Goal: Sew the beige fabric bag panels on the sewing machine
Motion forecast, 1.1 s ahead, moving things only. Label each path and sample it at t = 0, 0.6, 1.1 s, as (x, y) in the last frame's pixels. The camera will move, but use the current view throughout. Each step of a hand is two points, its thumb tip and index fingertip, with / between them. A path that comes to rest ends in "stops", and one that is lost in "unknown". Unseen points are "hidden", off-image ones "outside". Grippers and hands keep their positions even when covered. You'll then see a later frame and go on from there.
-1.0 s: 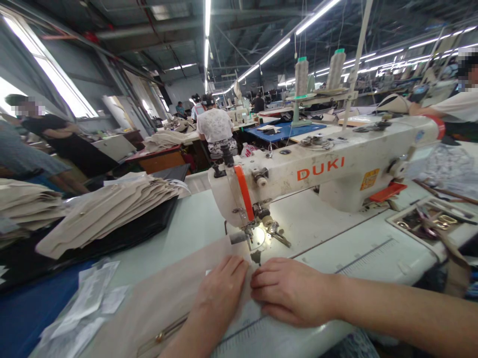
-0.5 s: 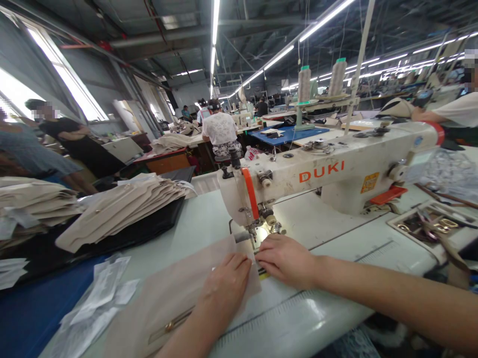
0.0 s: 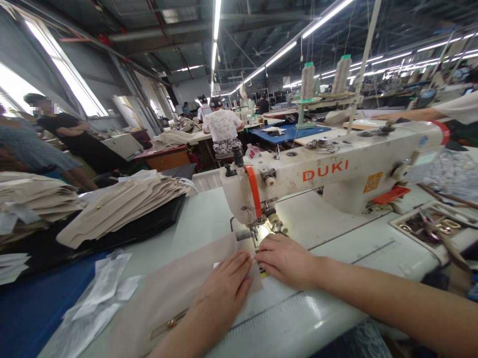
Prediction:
beige zippered bag panel: (185, 299) (192, 276) (193, 272)
small white label: (217, 266) (222, 248) (224, 248)
left hand: (245, 276)/(254, 260) (250, 256)/(256, 243) (252, 256)/(258, 242)
right hand: (259, 265)/(257, 264) (258, 248)/(259, 247) (259, 247)/(261, 248)

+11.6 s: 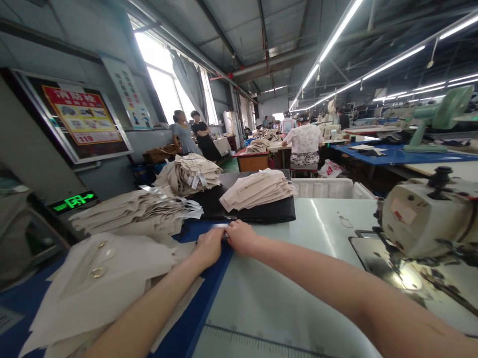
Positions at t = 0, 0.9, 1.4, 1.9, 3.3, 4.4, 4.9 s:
beige zippered bag panel: (101, 278) (101, 278) (110, 276) (102, 267) (319, 299) (313, 298) (313, 298)
bunch of white labels: (220, 229) (232, 231) stops
left hand: (216, 238)/(225, 234) (199, 248)/(210, 231) (73, 330)/(125, 270) (77, 265)/(77, 276) (344, 314)/(341, 283) (224, 229)/(226, 224) (225, 231)/(227, 233)
right hand: (221, 243)/(222, 234) (298, 292)/(282, 281) (322, 309)/(309, 314) (323, 311)/(310, 316) (410, 293)/(381, 264) (380, 315)/(363, 312) unknown

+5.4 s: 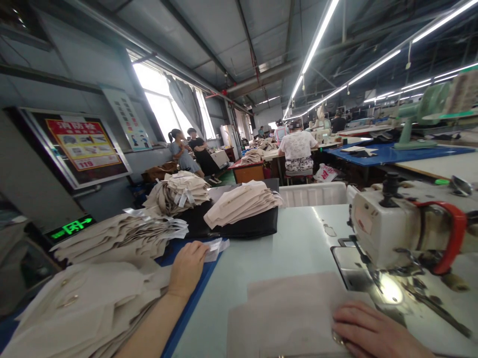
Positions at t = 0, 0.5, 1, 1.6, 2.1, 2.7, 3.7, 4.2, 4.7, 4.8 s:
beige zippered bag panel: (290, 320) (290, 320) (290, 320) (283, 311) (289, 323) (285, 317) (289, 307) stops
small white label: hidden hidden hidden (250, 269) (352, 308) (361, 312) (375, 308) stops
left hand: (204, 251)/(209, 252) (204, 253)/(208, 256) (203, 259)/(212, 256) (238, 283)/(250, 271) (340, 305)/(341, 315) (341, 306)/(354, 317) (354, 303)/(367, 312) stops

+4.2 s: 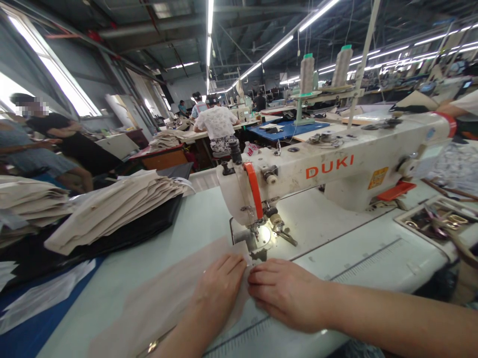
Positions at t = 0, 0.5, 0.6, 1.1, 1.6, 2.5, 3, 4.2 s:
beige zippered bag panel: (176, 303) (175, 305) (174, 306) (172, 309) (185, 290) (195, 271) (196, 267) hidden
small white label: (249, 266) (249, 267) (248, 267) (210, 273) (220, 260) (225, 248) (225, 245) hidden
left hand: (235, 270)/(248, 269) (234, 271)/(249, 267) (235, 271)/(248, 268) (239, 277)/(250, 266) (251, 268)/(257, 255) (254, 253)/(261, 244) (253, 253)/(258, 240) unknown
right hand: (254, 307)/(249, 299) (255, 308)/(249, 302) (255, 307)/(249, 301) (256, 281)/(256, 282) (261, 258)/(264, 258) (262, 247)/(264, 248) (262, 247)/(265, 250) (264, 259)/(260, 265)

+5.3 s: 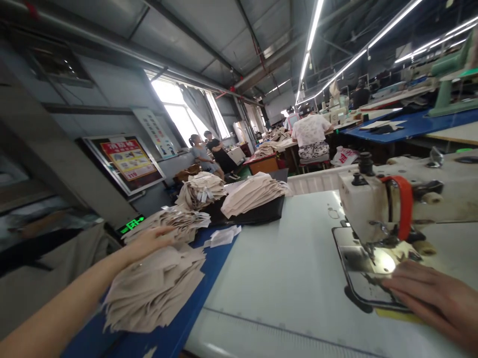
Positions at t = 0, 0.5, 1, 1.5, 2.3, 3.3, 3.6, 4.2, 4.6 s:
beige zippered bag panel: (149, 271) (144, 279) (101, 233) (232, 287) (284, 293) (297, 299) (297, 299) (289, 290) (291, 284)
small white label: hidden hidden hidden hidden hidden hidden (222, 237) (266, 248) (349, 278)
right hand: (397, 298)/(378, 289) (395, 291)/(380, 286) (396, 289)/(380, 289) (387, 292)/(382, 300) (345, 303)/(329, 278) (361, 302)/(353, 302) (360, 302)/(350, 302) outside/(336, 310) outside/(342, 299)

